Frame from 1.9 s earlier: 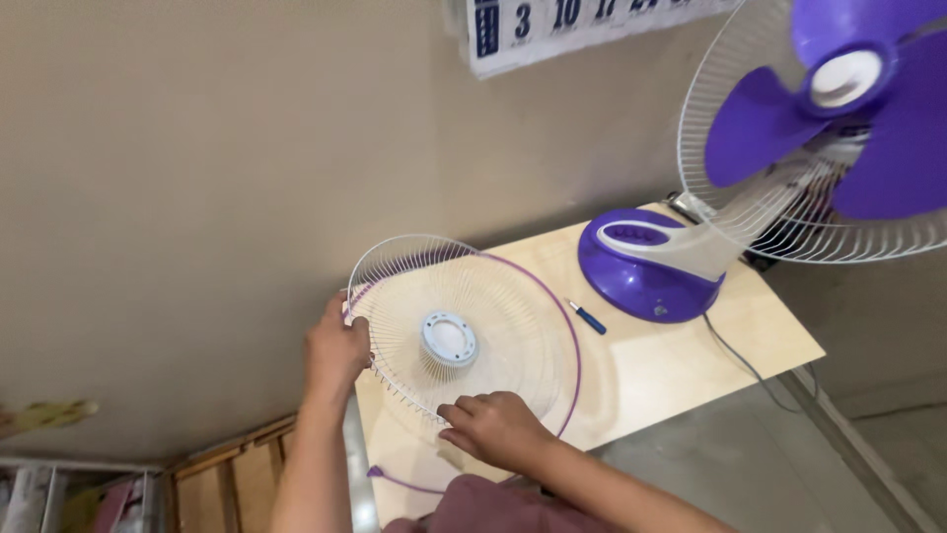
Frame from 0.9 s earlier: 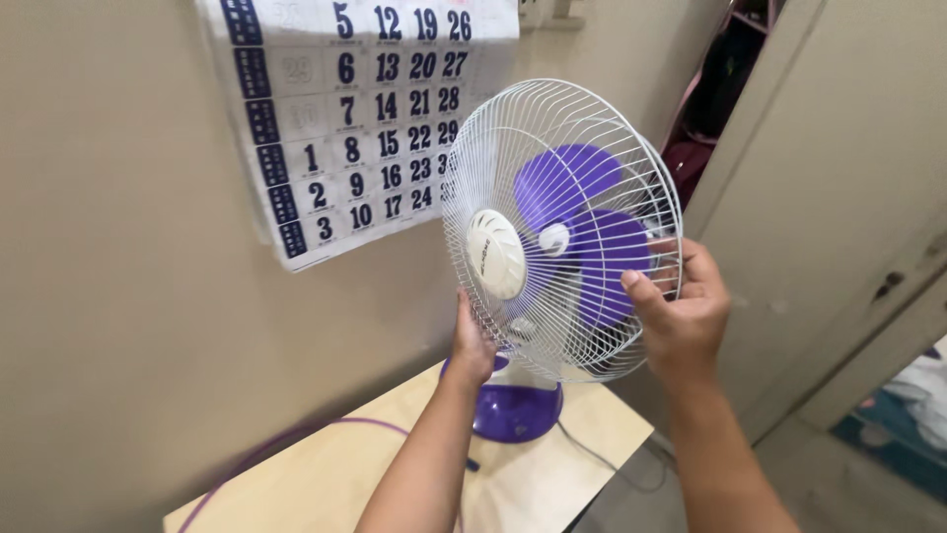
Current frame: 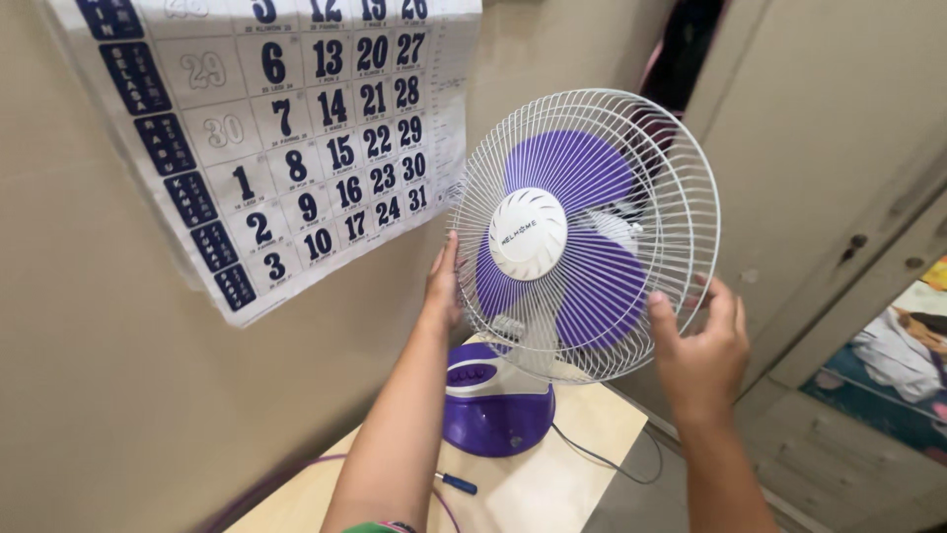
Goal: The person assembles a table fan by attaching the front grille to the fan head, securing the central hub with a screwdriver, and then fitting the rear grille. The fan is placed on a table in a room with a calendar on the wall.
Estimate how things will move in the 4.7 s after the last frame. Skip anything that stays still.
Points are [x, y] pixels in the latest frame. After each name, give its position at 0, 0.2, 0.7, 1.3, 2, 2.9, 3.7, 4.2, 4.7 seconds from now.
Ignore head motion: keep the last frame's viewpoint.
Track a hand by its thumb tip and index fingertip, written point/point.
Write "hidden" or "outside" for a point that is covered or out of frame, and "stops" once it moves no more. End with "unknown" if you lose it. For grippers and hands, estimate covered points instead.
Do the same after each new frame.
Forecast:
white wire front grille: [559, 237] [553, 239] [561, 235] [563, 242] [553, 252] [548, 252] [553, 251] stops
purple and white table fan: [540, 303] [540, 303] [540, 303] [551, 306] [533, 325] [526, 328] [534, 327] [535, 318] [535, 318]
left hand: [451, 235]/[464, 234] [451, 226]/[456, 228] [461, 210]/[472, 226] [465, 213]/[474, 225] [439, 252]/[433, 260] [429, 262]/[410, 269] [437, 248]/[423, 254] [437, 245]/[421, 253] [428, 262]/[427, 254]
right hand: [652, 295]/[699, 278] [642, 298]/[676, 295] [614, 302]/[677, 282] [604, 316]/[668, 295] [640, 328]/[674, 290] [644, 321]/[686, 290] [644, 317]/[699, 289] [649, 314]/[705, 289] [652, 309]/[706, 288]

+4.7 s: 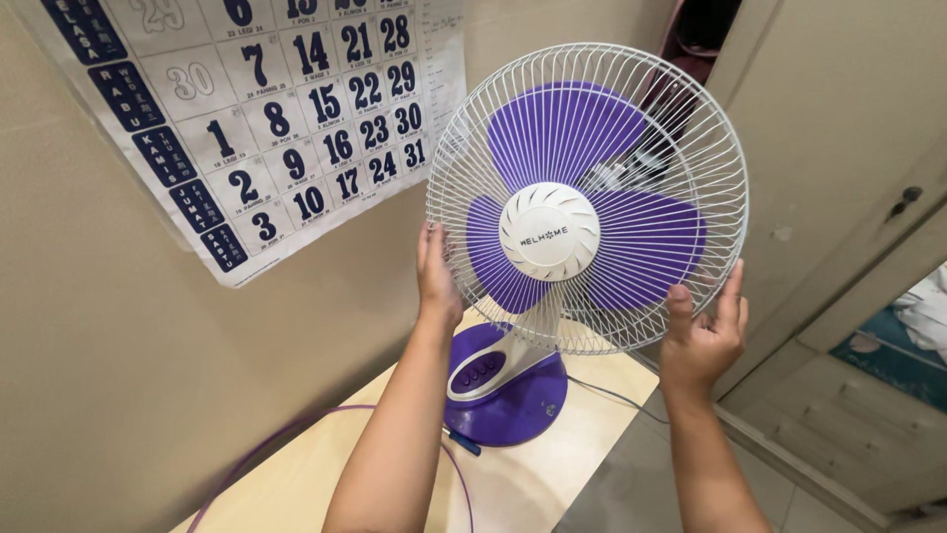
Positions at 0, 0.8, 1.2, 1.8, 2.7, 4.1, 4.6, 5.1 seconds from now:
purple plastic rim ring: [358, 407] [358, 407] [358, 407] [358, 407] [358, 407] [802, 286] [663, 5] [677, 59]
left hand: [434, 226]/[433, 217] [458, 240]/[441, 233] [456, 238]/[439, 234] [455, 248]/[447, 235] [450, 248]/[438, 238] [459, 241]/[451, 238] [457, 258]/[442, 249] [457, 259]/[445, 247]
right hand: [672, 286]/[735, 263] [680, 286]/[726, 261] [670, 297]/[736, 289] [605, 336]/[617, 330] [455, 500]/[474, 486] [779, 275]/[772, 246] [748, 76]/[749, 52] [745, 100]/[746, 85]

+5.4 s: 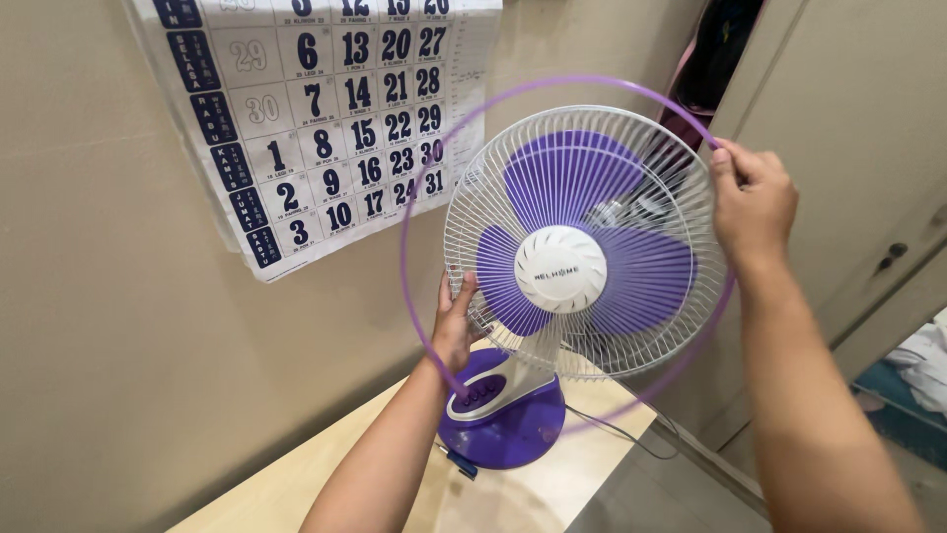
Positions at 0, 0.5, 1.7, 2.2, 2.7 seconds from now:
white wire front grille: [574, 249] [576, 268] [568, 263] [569, 272] [534, 323]
purple plastic rim ring: [629, 86] [613, 105] [599, 112] [558, 125] [487, 171]
left hand: [467, 276]/[457, 267] [470, 272]/[452, 269] [461, 259]/[449, 278] [447, 281]/[454, 292] [397, 330]/[419, 333]
right hand: [716, 153]/[720, 140] [698, 159]/[702, 140] [677, 173]/[691, 167] [653, 208]/[665, 203] [592, 265]/[602, 259]

